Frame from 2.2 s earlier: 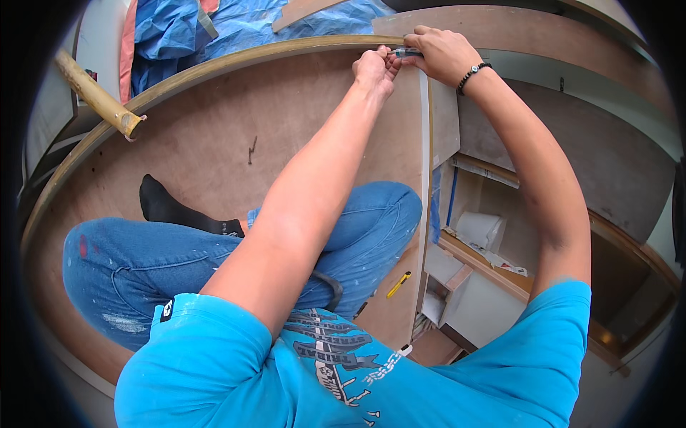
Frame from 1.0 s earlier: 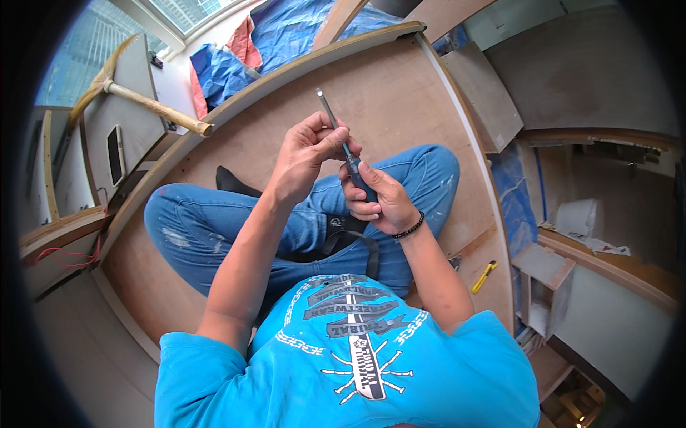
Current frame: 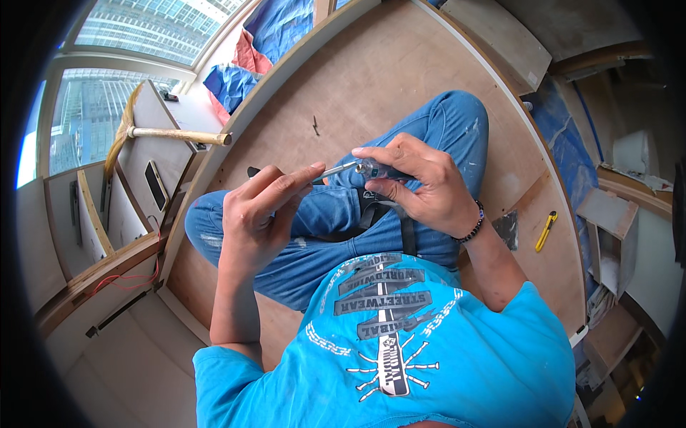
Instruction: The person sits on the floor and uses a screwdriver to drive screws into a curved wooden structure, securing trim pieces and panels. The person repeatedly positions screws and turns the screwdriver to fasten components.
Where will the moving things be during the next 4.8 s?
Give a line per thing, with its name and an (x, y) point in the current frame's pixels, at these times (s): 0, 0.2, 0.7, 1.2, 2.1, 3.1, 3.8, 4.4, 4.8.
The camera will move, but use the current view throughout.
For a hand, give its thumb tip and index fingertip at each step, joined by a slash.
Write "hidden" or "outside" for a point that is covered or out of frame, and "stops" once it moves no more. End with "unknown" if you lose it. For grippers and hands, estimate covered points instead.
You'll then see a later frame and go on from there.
blue-handled screwdriver: (384, 171) (376, 171) (358, 188) (366, 204) (368, 217) (345, 187) (379, 147) (365, 153) (361, 136)
metal screwdriver shaft: (336, 170) (323, 169) (337, 189) (340, 203) (350, 216) (319, 173) (352, 116) (328, 127) (323, 115)
small dark screw: (315, 121) (315, 121) (315, 121) (315, 121) (315, 121) (315, 121) (313, 116) (262, 116) (264, 108)
left hand: (302, 191)/(321, 167) (290, 190)/(307, 163) (313, 202)/(328, 186) (321, 209)/(322, 197) (339, 218)/(340, 214) (256, 136)/(286, 137) (319, 120)/(313, 125) (275, 114)/(286, 105) (275, 105)/(289, 100)
right hand: (372, 187)/(361, 152) (366, 189)/(353, 153) (359, 208)/(354, 182) (371, 217)/(366, 189) (370, 233)/(368, 211) (329, 186)/(334, 183) (375, 152)/(371, 144) (355, 161)/(358, 143) (350, 144)/(354, 123)

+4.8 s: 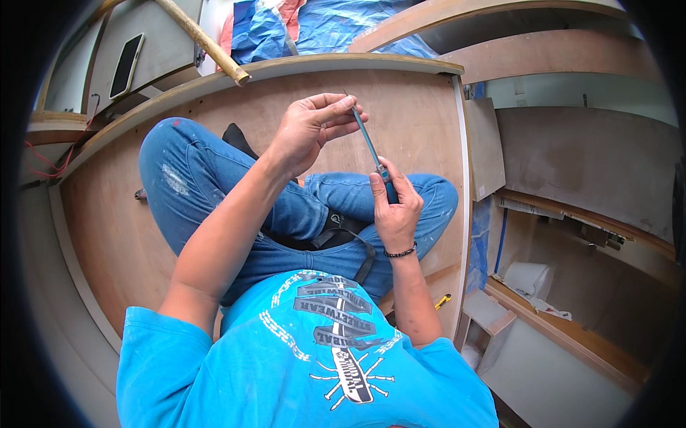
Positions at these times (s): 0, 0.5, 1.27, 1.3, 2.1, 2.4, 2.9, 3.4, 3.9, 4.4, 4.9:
blue-handled screwdriver: (384, 175) (367, 97) (342, 66) (343, 64) (345, 56) (344, 53) (337, 50) (347, 57) (346, 58) (349, 62) (354, 65)
metal screwdriver shaft: (366, 136) (344, 86) (332, 70) (333, 69) hidden hidden hidden hidden hidden hidden hidden
small dark screw: (348, 97) (329, 79) hidden hidden hidden hidden hidden hidden hidden hidden hidden
left hand: (346, 98)/(355, 103) (327, 76)/(333, 75) (326, 74)/(335, 72) (330, 72)/(340, 70) (326, 62)/(338, 63) (327, 56)/(339, 58) (322, 49)/(344, 52) (334, 49)/(354, 54) (335, 54)/(346, 55) (333, 54)/(346, 60) (338, 57)/(351, 63)
right hand: (374, 176)/(382, 161) (361, 101)/(369, 92) (342, 72)/(352, 64) (342, 70)/(356, 62) (343, 60)/(347, 45) (330, 48)/(353, 43) (319, 48)/(352, 47) (339, 52)/(359, 53) (341, 48)/(361, 48) (348, 53)/(366, 55) (349, 60)/(369, 64)

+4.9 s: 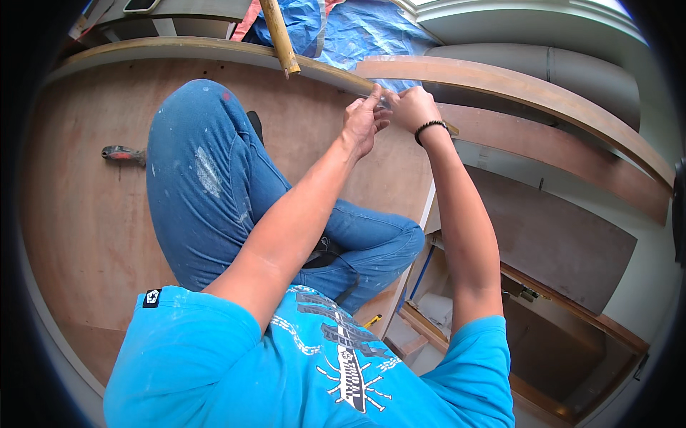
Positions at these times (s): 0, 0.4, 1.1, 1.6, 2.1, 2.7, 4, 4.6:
blue-handled screwdriver: (385, 102) (383, 103) (376, 97) (373, 103) (375, 107) (369, 108) (381, 109) (370, 110)
left hand: (377, 89)/(383, 99) (374, 87)/(383, 100) (366, 89)/(375, 93) (360, 92)/(371, 94) (355, 90)/(365, 92) (352, 94)/(361, 93) stops
right hand: (385, 96)/(396, 106) (382, 100)/(396, 112) (375, 98)/(394, 100) (376, 102)/(391, 107) (378, 95)/(380, 114) (369, 114)/(386, 115) (384, 99)/(378, 114) (373, 112)/(386, 114)

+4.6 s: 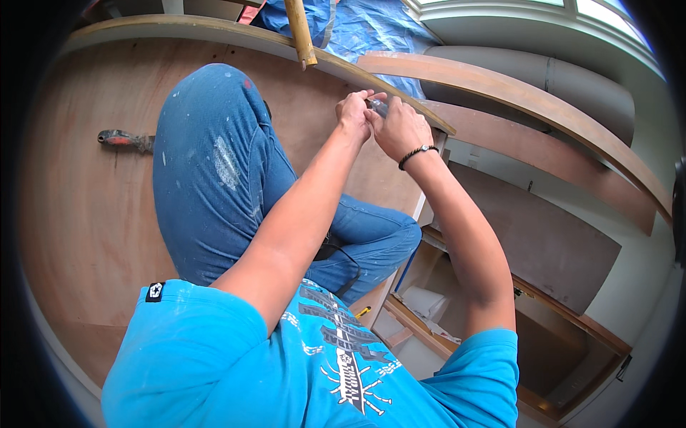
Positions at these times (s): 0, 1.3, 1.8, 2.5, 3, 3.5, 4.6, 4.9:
blue-handled screwdriver: (378, 107) (375, 109) (374, 107) (369, 107) (367, 107) (370, 100) (358, 102) (354, 102)
left hand: (363, 91)/(370, 91) (357, 90)/(368, 89) (357, 91)/(369, 91) (358, 91)/(367, 92) (358, 92)/(366, 91) (354, 88)/(367, 88) (348, 85)/(354, 86) (348, 84)/(353, 88)
right hand: (381, 109)/(393, 112) (380, 101)/(370, 116) (377, 103)/(373, 112) (371, 109)/(377, 115) (371, 99)/(370, 122) (377, 96)/(370, 110) (354, 107)/(366, 113) (359, 100)/(353, 110)

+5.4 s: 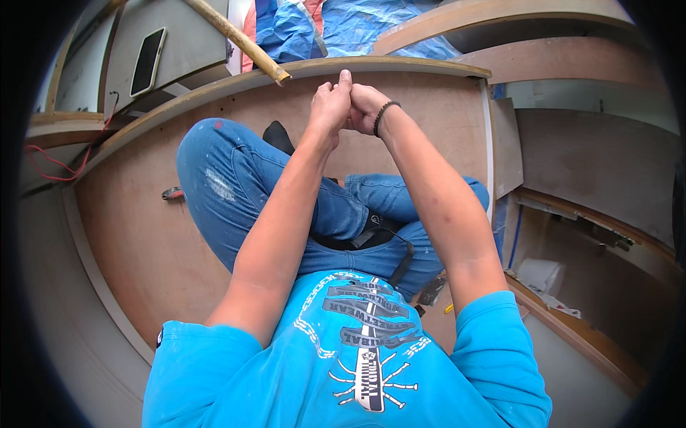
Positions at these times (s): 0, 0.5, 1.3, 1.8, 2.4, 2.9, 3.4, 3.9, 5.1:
blue-handled screwdriver: (335, 88) (313, 89) (319, 72) (319, 73) (326, 73) (282, 127) (295, 133) (298, 127) (382, 171)
metal screwdriver shaft: hidden hidden (339, 73) (327, 72) (322, 90) (315, 111) (329, 105) (333, 96) (412, 150)
small dark screw: hidden (362, 120) (362, 120) (362, 120) (362, 120) (364, 123) (367, 126) (369, 128) (444, 141)
left hand: (346, 73)/(351, 90) (325, 88)/(315, 95) (333, 67)/(321, 76) (319, 84)/(304, 69) (319, 76)/(306, 70) (296, 132)/(281, 121) (302, 140)/(298, 117) (306, 133)/(301, 112) (387, 180)/(386, 160)
right hand: (339, 89)/(329, 97) (323, 82)/(313, 85) (318, 72)/(312, 69) (321, 73)/(315, 67) (325, 87)/(323, 81) (329, 100)/(325, 92) (331, 101)/(338, 94) (365, 123)/(365, 117) (437, 134)/(432, 129)

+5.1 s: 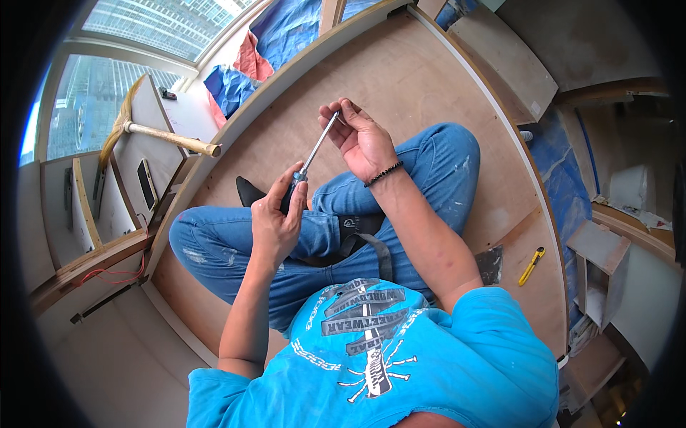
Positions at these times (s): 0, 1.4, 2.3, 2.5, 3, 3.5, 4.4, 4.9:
blue-handled screwdriver: (298, 180) (324, 41) (338, 18) (327, 21) (343, 21) (337, 24) (325, 25) (314, 18)
metal screwdriver shaft: (320, 140) (343, 40) (351, 27) (342, 30) (354, 27) hidden hidden (330, 30)
small dark screw: (340, 110) (346, 50) (354, 41) (353, 41) (354, 40) (345, 43) stops
left hand: (304, 185)/(301, 166) (323, 45)/(329, 36) (338, 16)/(343, 5) (322, 21)/(322, 14) (337, 19)/(344, 12) (324, 20)/(335, 12) (309, 19)/(325, 7) (316, 17)/(321, 11)
right hand: (349, 103)/(342, 102) (346, 53)/(339, 47) (345, 35)/(339, 33) (342, 35)/(336, 33) (343, 35)/(334, 32) (334, 31)/(321, 31) stops

